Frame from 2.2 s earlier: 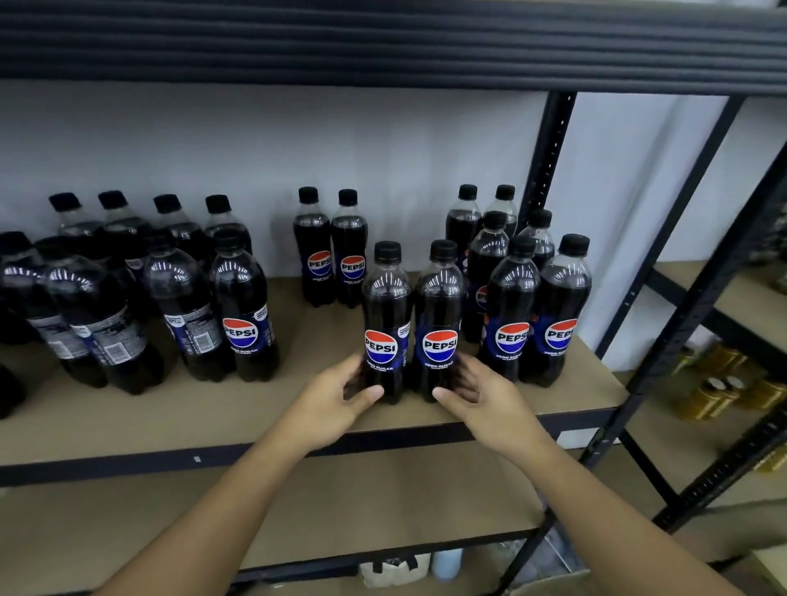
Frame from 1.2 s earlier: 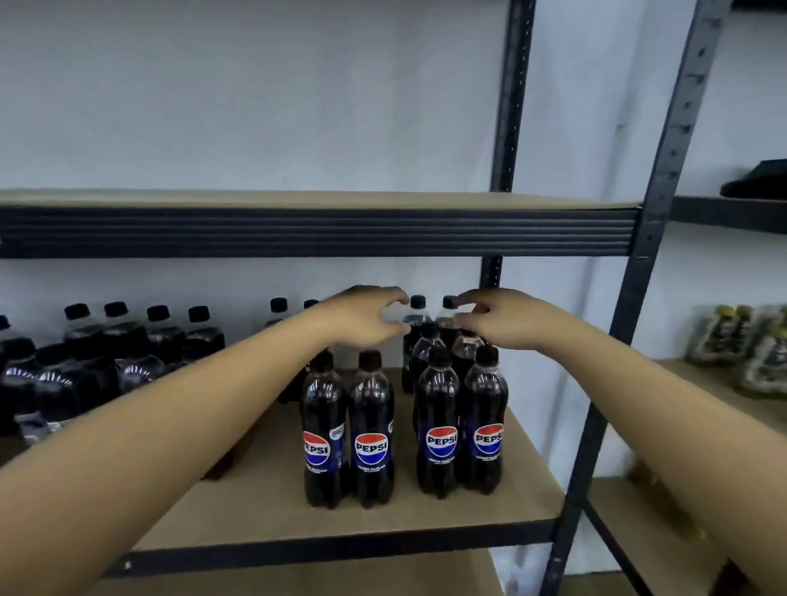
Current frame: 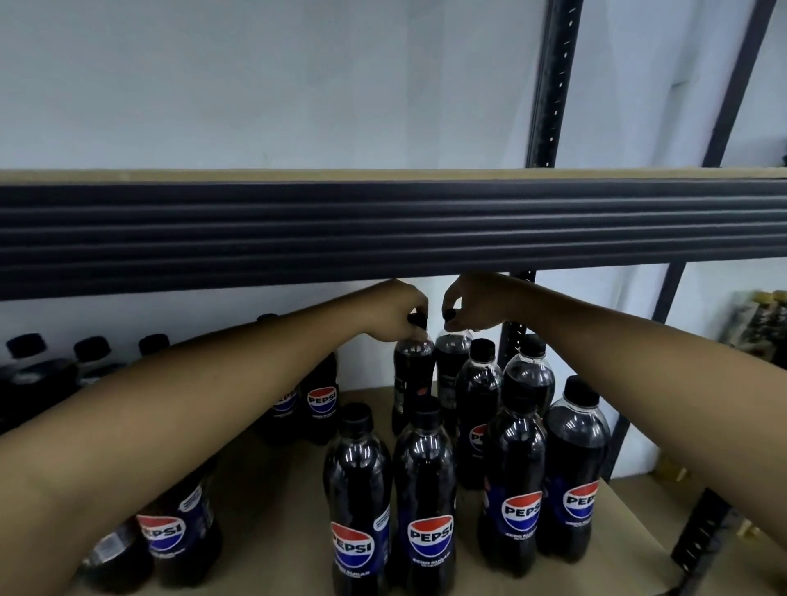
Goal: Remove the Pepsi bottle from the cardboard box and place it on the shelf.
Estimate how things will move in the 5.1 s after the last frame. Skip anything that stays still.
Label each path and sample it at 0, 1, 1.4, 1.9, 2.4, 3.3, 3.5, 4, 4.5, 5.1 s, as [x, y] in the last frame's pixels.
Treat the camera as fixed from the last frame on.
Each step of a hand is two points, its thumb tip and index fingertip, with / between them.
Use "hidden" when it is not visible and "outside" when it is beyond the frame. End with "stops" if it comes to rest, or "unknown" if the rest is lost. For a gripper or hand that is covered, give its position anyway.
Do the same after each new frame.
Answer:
Pepsi bottle: [414, 375] [357, 403] [358, 404] [361, 408] [360, 422] stops
Pepsi bottle: [453, 366] [404, 401] [406, 403] [410, 407] [408, 399] stops
Pepsi bottle: [111, 535] [111, 535] [111, 535] [111, 535] [111, 535] [111, 535] [111, 535] [111, 535] [111, 535] [62, 517]
Pepsi bottle: [178, 516] [178, 516] [178, 516] [178, 516] [178, 516] [178, 516] [178, 516] [178, 516] [178, 516] [158, 498]
left hand: [427, 334]/[420, 323] [366, 366]/[372, 352] [366, 370]/[374, 358] [374, 378]/[382, 364] [377, 454]/[388, 411] [373, 449]/[385, 380] [343, 450]/[352, 375] outside/[100, 482] outside [67, 437]/[103, 392]
right hand: [449, 328]/[451, 324] [402, 365]/[388, 349] [410, 361]/[388, 358] [412, 370]/[390, 365] [413, 443]/[386, 399] [434, 423]/[402, 381] [437, 431]/[399, 375] outside/[209, 501] [65, 489]/[83, 407] [106, 427]/[120, 400]

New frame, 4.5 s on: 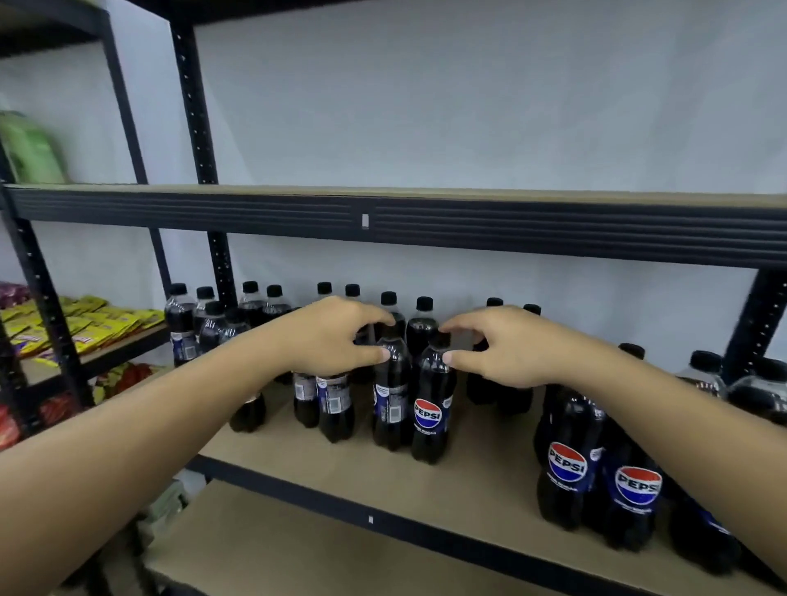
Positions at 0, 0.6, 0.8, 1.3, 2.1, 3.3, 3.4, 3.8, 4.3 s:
Pepsi bottle: [391, 391] [390, 388] [396, 390] [431, 407] [449, 420] stops
Pepsi bottle: [433, 398] [434, 396] [442, 399] [478, 418] [498, 430] stops
Pepsi bottle: [487, 353] [487, 353] [487, 353] [487, 353] [487, 353] [487, 353] [487, 353] [488, 348] [470, 359]
left hand: [389, 350]/[397, 314] [402, 340]/[413, 322] [409, 342]/[419, 325] [448, 359]/[451, 343] [481, 362]/[451, 354] [491, 314]/[493, 302] [497, 311]/[498, 294] [503, 317]/[496, 304] [475, 323]/[485, 317]
right hand: [443, 352]/[436, 319] [426, 338]/[426, 328] [435, 343]/[435, 332] [472, 356]/[470, 344] [494, 365]/[490, 351] [541, 316]/[537, 305] [537, 315]/[536, 301] [522, 317]/[526, 312] [500, 328]/[508, 329]

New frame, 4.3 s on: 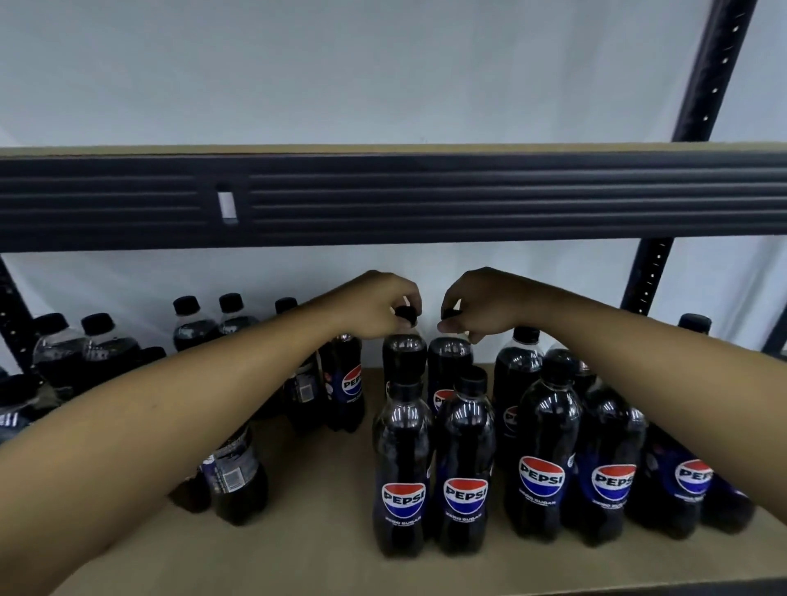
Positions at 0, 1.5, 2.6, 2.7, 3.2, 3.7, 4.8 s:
Pepsi bottle: [182, 449] [182, 449] [182, 449] [182, 449] [182, 449] [148, 445] [222, 458]
Pepsi bottle: [230, 452] [230, 452] [230, 452] [230, 452] [230, 452] [213, 445] [308, 454]
left hand: [407, 324]/[416, 314] [427, 396]/[427, 359] [363, 402]/[364, 335] [315, 413]/[317, 342] [98, 435]/[110, 366] [159, 375]/[174, 332] [206, 481]/[223, 428]
right hand: [439, 326]/[447, 325] [461, 397]/[441, 364] [429, 369]/[402, 327] [385, 383]/[358, 337] [180, 424]/[177, 366] [155, 385]/[174, 352] [254, 507]/[295, 443]

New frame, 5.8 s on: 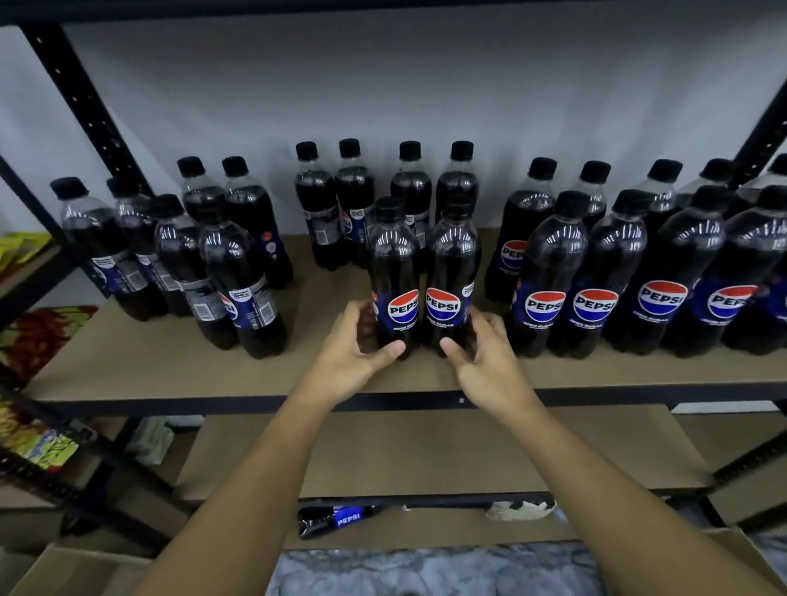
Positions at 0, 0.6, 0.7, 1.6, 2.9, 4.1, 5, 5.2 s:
Pepsi bottle: [411, 194] [411, 194] [411, 194] [411, 194] [412, 207] [406, 213] [404, 204] [404, 204]
Pepsi bottle: [457, 188] [457, 188] [457, 188] [457, 188] [456, 206] [453, 213] [458, 201] [458, 201]
left hand: [402, 344]/[383, 307] [389, 344]/[386, 309] [389, 344]/[388, 309] [391, 322]/[372, 269] [419, 163]/[425, 153] [422, 181]/[420, 174] [413, 171]/[421, 154] [419, 225]/[431, 195]
right hand: [448, 340]/[458, 298] [455, 345]/[464, 302] [456, 346]/[463, 304] [493, 323]/[497, 279] [447, 154]/[465, 160] [441, 167]/[447, 168] [469, 160]/[456, 146] [462, 225]/[440, 190]

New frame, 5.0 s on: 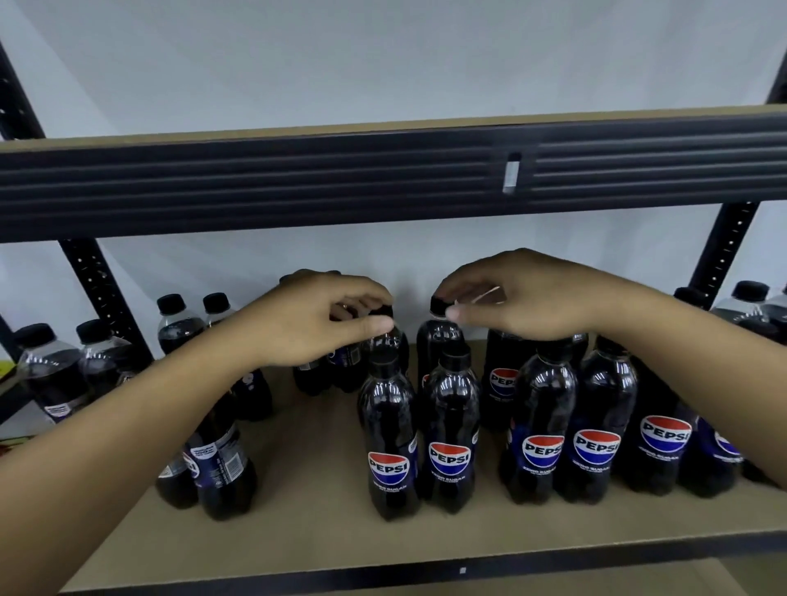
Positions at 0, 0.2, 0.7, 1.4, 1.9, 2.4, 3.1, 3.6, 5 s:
Pepsi bottle: [170, 449] [170, 449] [170, 449] [170, 449] [170, 449] [170, 449] [170, 449] [57, 461] [232, 442]
Pepsi bottle: [216, 445] [216, 445] [216, 445] [216, 445] [216, 445] [216, 445] [216, 445] [199, 445] [316, 429]
left hand: [390, 325]/[399, 302] [398, 384]/[410, 343] [406, 385]/[413, 348] [403, 328]/[401, 312] [400, 324]/[407, 302] [341, 330]/[349, 289] [111, 393]/[135, 332] [147, 415]/[153, 347] [243, 514]/[232, 462]
right hand: [446, 312]/[433, 294] [445, 379]/[419, 336] [446, 374]/[428, 348] [428, 312]/[425, 302] [430, 312]/[420, 285] [387, 305]/[366, 283] [147, 395]/[140, 334] [159, 399]/[155, 359] [282, 509]/[320, 461]

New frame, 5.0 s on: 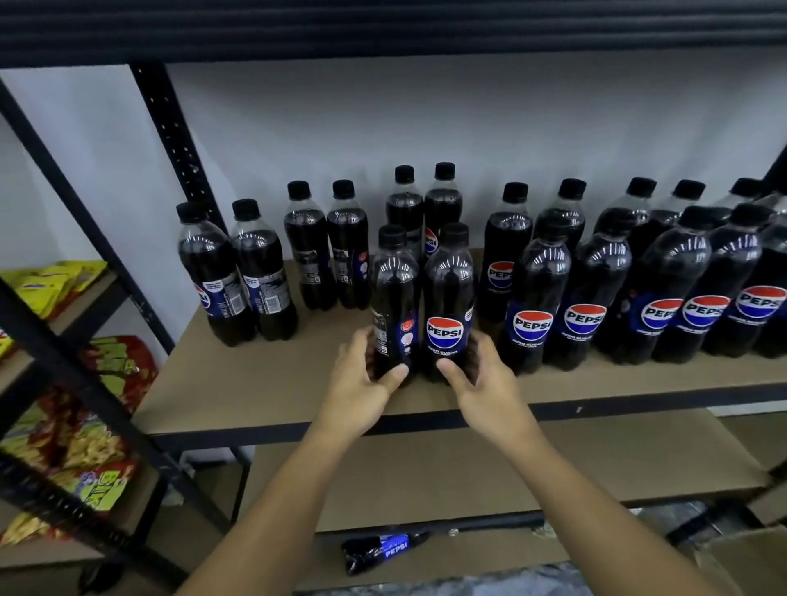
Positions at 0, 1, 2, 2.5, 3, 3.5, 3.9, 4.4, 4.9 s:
Pepsi bottle: [405, 211] [405, 211] [405, 211] [405, 211] [403, 225] [400, 231] [402, 237] stops
Pepsi bottle: [441, 209] [441, 209] [441, 209] [441, 209] [439, 224] [443, 236] stops
left hand: [402, 367]/[384, 329] [394, 374]/[389, 338] [415, 242]/[416, 192] [418, 182]/[414, 147] [407, 183]/[415, 180] [398, 201]/[419, 187] [405, 208]/[421, 194] [409, 205]/[415, 200] [414, 205]/[423, 192]
right hand: [439, 361]/[460, 328] [457, 362]/[465, 331] [507, 252]/[485, 218] [444, 181]/[449, 154] [434, 176]/[438, 172] [436, 191]/[431, 181] [434, 195]/[441, 195] [437, 203]/[445, 205] [438, 207]/[441, 203]

